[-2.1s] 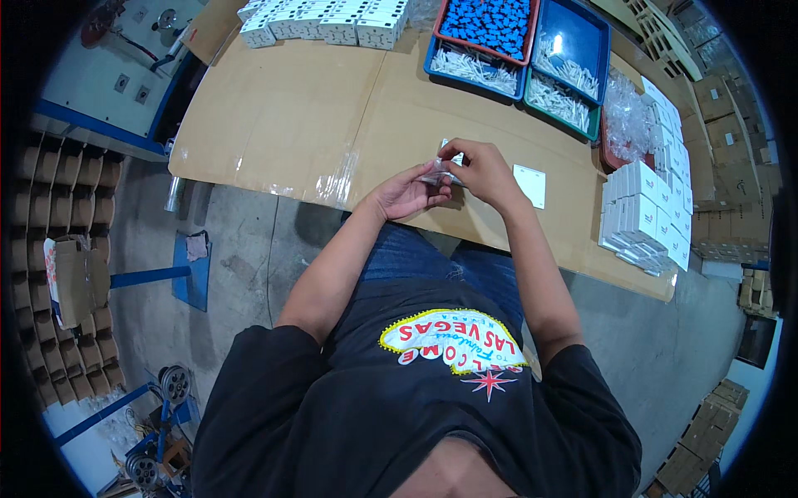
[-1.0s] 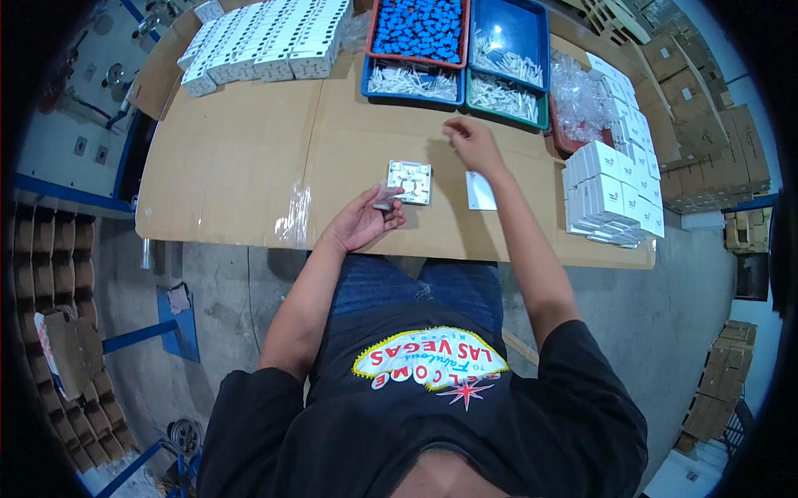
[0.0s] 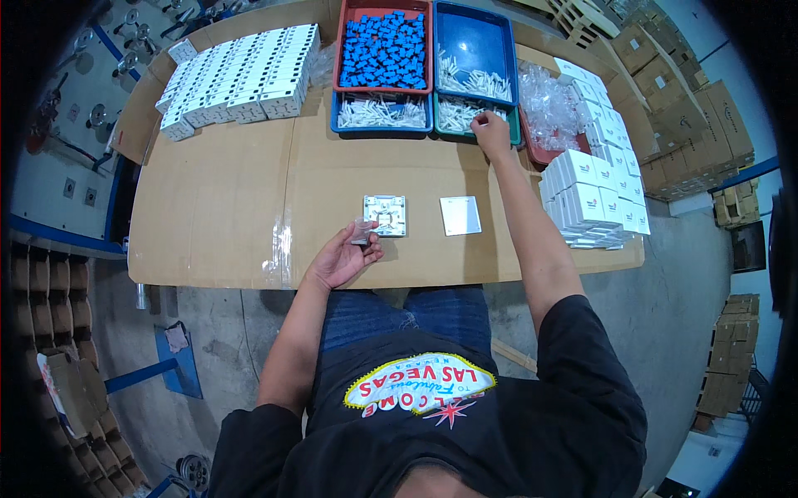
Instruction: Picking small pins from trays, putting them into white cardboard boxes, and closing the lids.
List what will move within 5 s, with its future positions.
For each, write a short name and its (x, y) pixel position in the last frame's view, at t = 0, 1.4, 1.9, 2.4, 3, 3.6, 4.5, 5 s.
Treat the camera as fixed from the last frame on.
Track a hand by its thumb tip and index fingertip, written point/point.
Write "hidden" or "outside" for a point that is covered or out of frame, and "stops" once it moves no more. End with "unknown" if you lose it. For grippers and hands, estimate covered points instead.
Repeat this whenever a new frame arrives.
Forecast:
small clear plastic bag: (362, 233) (365, 232) (360, 235) (364, 232) (363, 232) (362, 230) (362, 236) (380, 237)
small white pin: (478, 118) (371, 220) hidden hidden hidden hidden hidden hidden
small white pin: hidden hidden hidden hidden (424, 105) (434, 130) (362, 226) hidden
left hand: (349, 224)/(377, 222) (355, 223)/(378, 224) (352, 222)/(376, 223) (352, 219)/(382, 222) (348, 218)/(379, 221) (347, 215)/(377, 218) (343, 218)/(373, 223) (369, 226)/(391, 231)
right hand: (474, 120)/(476, 118) (379, 218)/(377, 211) (360, 219)/(364, 220) (385, 154)/(384, 153) (426, 109)/(428, 107) (425, 132)/(427, 129) (365, 228)/(368, 225) (386, 223)/(388, 224)

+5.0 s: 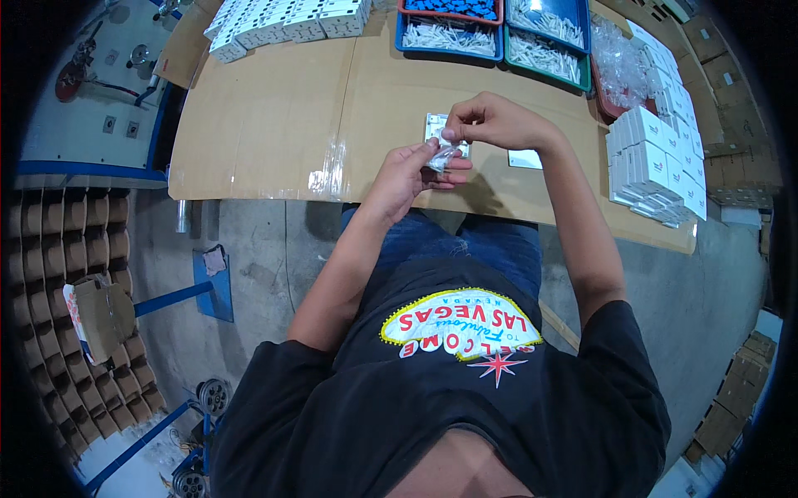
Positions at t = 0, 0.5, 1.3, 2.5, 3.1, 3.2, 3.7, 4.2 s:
small clear plastic bag: (443, 152) (449, 149) (453, 153) (453, 150) (452, 155) (454, 158) (457, 180) (455, 142)
left hand: (433, 139)/(455, 149) (438, 146)/(456, 152) (442, 146)/(447, 137) (442, 147)/(444, 137) (443, 148)/(443, 142) (445, 150)/(446, 143) (452, 169)/(458, 168) (446, 143)/(446, 135)
right hand: (452, 137)/(452, 140) (464, 142)/(468, 143) (471, 154)/(472, 147) (461, 147)/(461, 138) (460, 149)/(461, 144) (459, 150)/(460, 146) (472, 185)/(463, 179) (464, 146)/(466, 140)

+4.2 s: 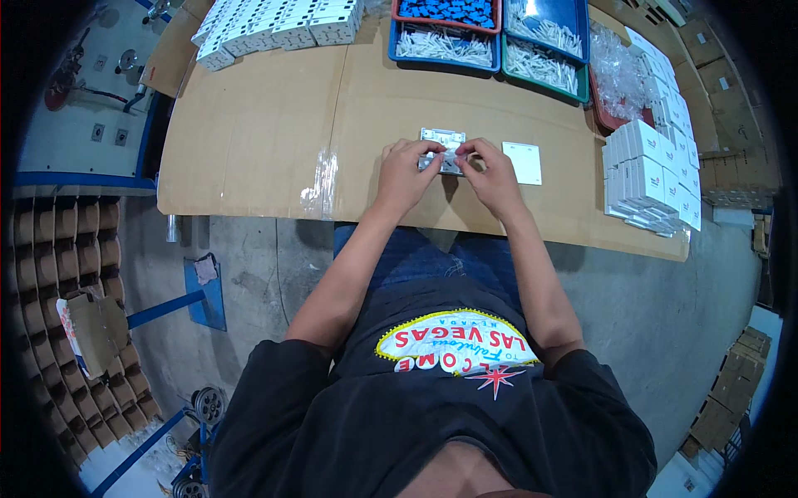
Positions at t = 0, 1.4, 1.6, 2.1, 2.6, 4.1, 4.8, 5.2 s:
left hand: (440, 159)/(440, 150) (432, 166)/(433, 153) (438, 176)/(435, 155) (439, 178)/(434, 156) (439, 174)/(420, 132) (453, 186)/(417, 145) (452, 184)/(420, 140) (451, 186)/(426, 134)
right hand: (459, 162)/(460, 156) (452, 165)/(449, 162) (454, 165)/(449, 161) (454, 162)/(449, 148) (454, 159)/(454, 147) outside outside (478, 125)/(471, 116)

